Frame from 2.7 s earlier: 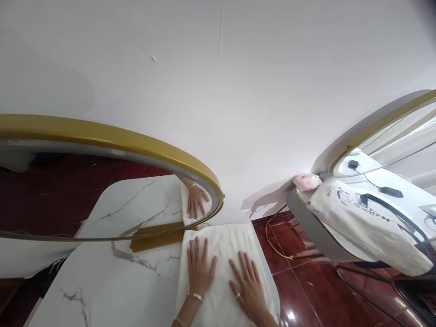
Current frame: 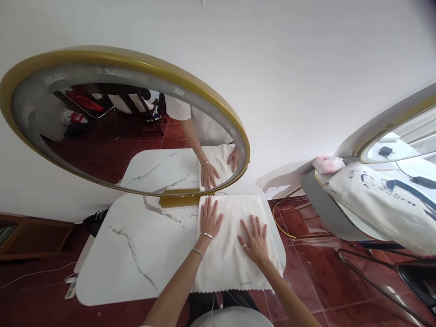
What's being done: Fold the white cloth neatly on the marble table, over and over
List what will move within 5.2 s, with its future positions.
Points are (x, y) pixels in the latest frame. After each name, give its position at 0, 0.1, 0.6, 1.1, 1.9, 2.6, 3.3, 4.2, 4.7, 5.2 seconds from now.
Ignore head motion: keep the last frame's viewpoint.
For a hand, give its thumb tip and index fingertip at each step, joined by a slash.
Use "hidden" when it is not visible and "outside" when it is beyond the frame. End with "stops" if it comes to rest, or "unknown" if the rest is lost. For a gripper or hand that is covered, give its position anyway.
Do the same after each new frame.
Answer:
white cloth: (233, 242) (229, 241) (184, 246) (194, 243) (154, 253) (171, 252) (141, 235) (126, 264) (128, 256) (98, 251)
left hand: (221, 215)/(218, 201) (217, 215)/(215, 201) (175, 218)/(171, 204) (202, 248)/(199, 229) (149, 262)/(148, 243) (169, 219)/(165, 206) (137, 203)/(137, 194) (119, 269)/(120, 251) (116, 217)/(117, 215) (96, 242)/(106, 241)
right hand: (240, 239)/(241, 223) (230, 255)/(230, 235) (191, 233)/(193, 216) (205, 216)/(207, 202) (169, 224)/(171, 210) (180, 225)/(181, 211) (152, 203)/(157, 195) (132, 265)/(131, 245) (135, 252)/(136, 234) (134, 233)/(145, 215)

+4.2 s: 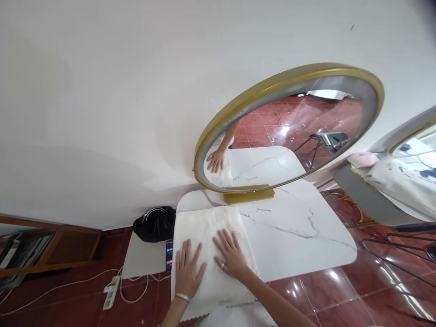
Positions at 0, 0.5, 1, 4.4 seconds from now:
white cloth: (211, 256) (209, 249) (225, 237) hidden
left hand: (202, 262)/(201, 245) (186, 213)/(183, 212) (249, 222)/(259, 221) unknown
right hand: (217, 257)/(214, 238) (214, 245)/(212, 228) (234, 222)/(235, 206) unknown

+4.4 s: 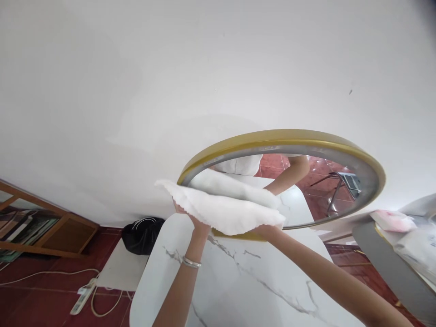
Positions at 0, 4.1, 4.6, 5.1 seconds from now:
white cloth: hidden (292, 211) (309, 169) (319, 192)

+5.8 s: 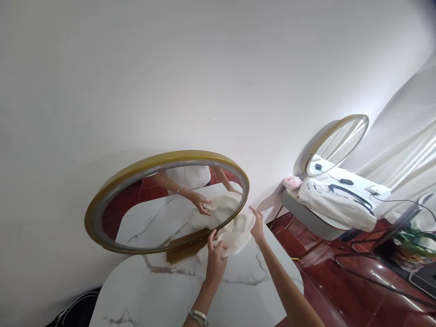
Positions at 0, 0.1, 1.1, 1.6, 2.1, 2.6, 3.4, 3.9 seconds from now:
white cloth: (232, 239) (232, 240) (258, 253) (266, 246) (331, 279) (262, 268) (252, 261) (247, 250)
left hand: (223, 254)/(227, 252) (231, 259)/(227, 257) (231, 263)/(228, 266) (235, 272)/(230, 283) (260, 300)/(243, 303) (225, 242)/(224, 237) (236, 233)/(225, 226) (234, 219)/(233, 214)
right hand: (248, 221)/(245, 213) (251, 223)/(246, 219) (279, 234)/(278, 242) (298, 229)/(297, 230) (375, 237)/(370, 236) (264, 218)/(264, 217) (242, 235)/(239, 223) (237, 224)/(234, 213)

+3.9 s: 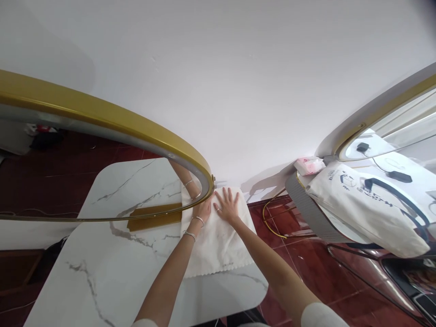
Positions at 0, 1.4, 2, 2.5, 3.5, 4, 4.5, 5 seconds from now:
white cloth: (217, 234) (221, 229) (219, 258) (207, 263) (165, 275) (171, 271) (127, 275) (143, 281)
left hand: (211, 199)/(213, 192) (220, 248)/(217, 231) (188, 232)/(191, 231) (190, 232)/(188, 218) (172, 240)/(170, 224) (162, 292)/(159, 269) (117, 291)/(119, 270) (157, 242)/(160, 226)
right hand: (215, 203)/(215, 191) (235, 235)/(233, 222) (236, 248)/(236, 234) (212, 223)/(216, 210) (175, 237)/(175, 221) (177, 290)/(176, 269) (131, 287)/(135, 265) (163, 242)/(159, 227)

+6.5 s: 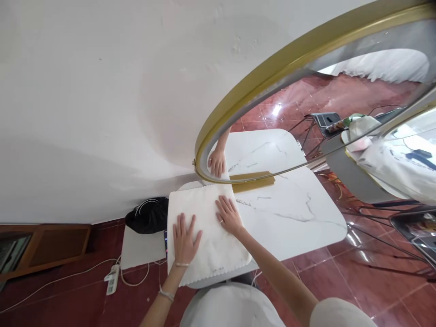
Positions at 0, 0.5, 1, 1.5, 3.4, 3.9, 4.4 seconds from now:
white cloth: (206, 233) (205, 232) (202, 216) (210, 247) hidden (335, 148) (346, 141)
left hand: (199, 231)/(195, 217) (198, 234)/(193, 221) (199, 231)/(193, 217) (210, 273)/(202, 258) unknown
right hand: (219, 214)/(216, 202) (219, 237)/(215, 221) (216, 219)/(213, 207) (226, 275)/(215, 251) unknown

